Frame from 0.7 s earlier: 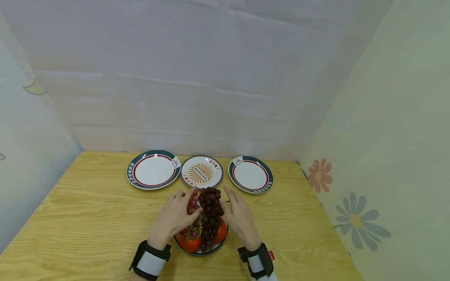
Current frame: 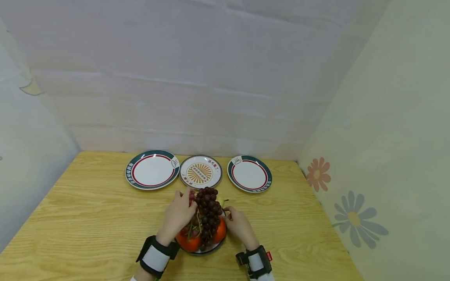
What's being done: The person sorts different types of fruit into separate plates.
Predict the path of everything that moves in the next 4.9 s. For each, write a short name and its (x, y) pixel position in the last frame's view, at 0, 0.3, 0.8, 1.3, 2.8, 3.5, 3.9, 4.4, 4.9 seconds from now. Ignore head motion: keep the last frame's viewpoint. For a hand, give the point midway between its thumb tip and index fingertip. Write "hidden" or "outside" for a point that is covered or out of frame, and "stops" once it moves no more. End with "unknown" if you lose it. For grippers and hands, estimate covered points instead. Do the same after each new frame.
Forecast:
light red grape bunch: (193, 217) (179, 201) (151, 165) (147, 167) (154, 164) stops
dark purple grape bunch: (209, 214) (209, 214) (209, 214) (209, 214) (211, 211) (207, 209) (180, 183) (147, 170) (146, 173)
left hand: (198, 198) (182, 183) (154, 151) (145, 155) (223, 199) (213, 205) (183, 175) (145, 160) (138, 163)

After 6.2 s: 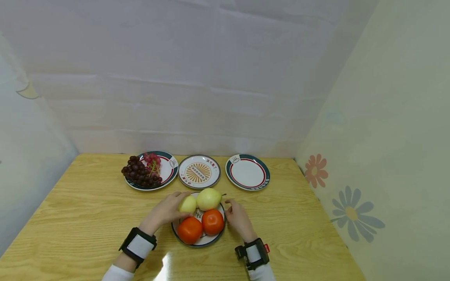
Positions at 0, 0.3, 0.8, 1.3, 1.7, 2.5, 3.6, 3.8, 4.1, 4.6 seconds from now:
yellow pear: (187, 205) (190, 195) (194, 198) (211, 163) (208, 167) (208, 168) (213, 167) stops
yellow pear: (209, 200) (209, 200) (209, 200) (209, 200) (209, 200) (209, 200) (198, 177) (196, 174) stops
left hand: (195, 205) (195, 194) (202, 193) (197, 195) (182, 206) (177, 215) stops
right hand: (230, 207) (222, 191) (197, 195) (213, 165) (211, 168) (209, 170) (200, 178) (197, 174) stops

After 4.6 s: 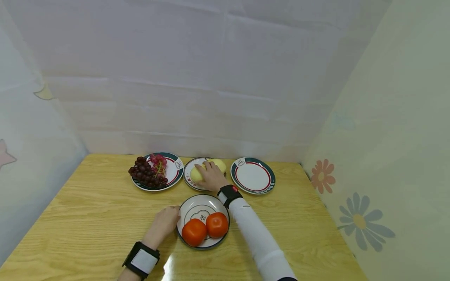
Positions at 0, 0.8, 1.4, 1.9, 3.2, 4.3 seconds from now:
red tomato: (217, 225) (216, 226) (216, 226) (240, 186) (265, 180) (265, 180)
red tomato: (194, 232) (194, 232) (194, 232) (194, 232) (194, 232) (241, 172)
right hand: (199, 174) (211, 222) (214, 228) (241, 186) (205, 204) (242, 171)

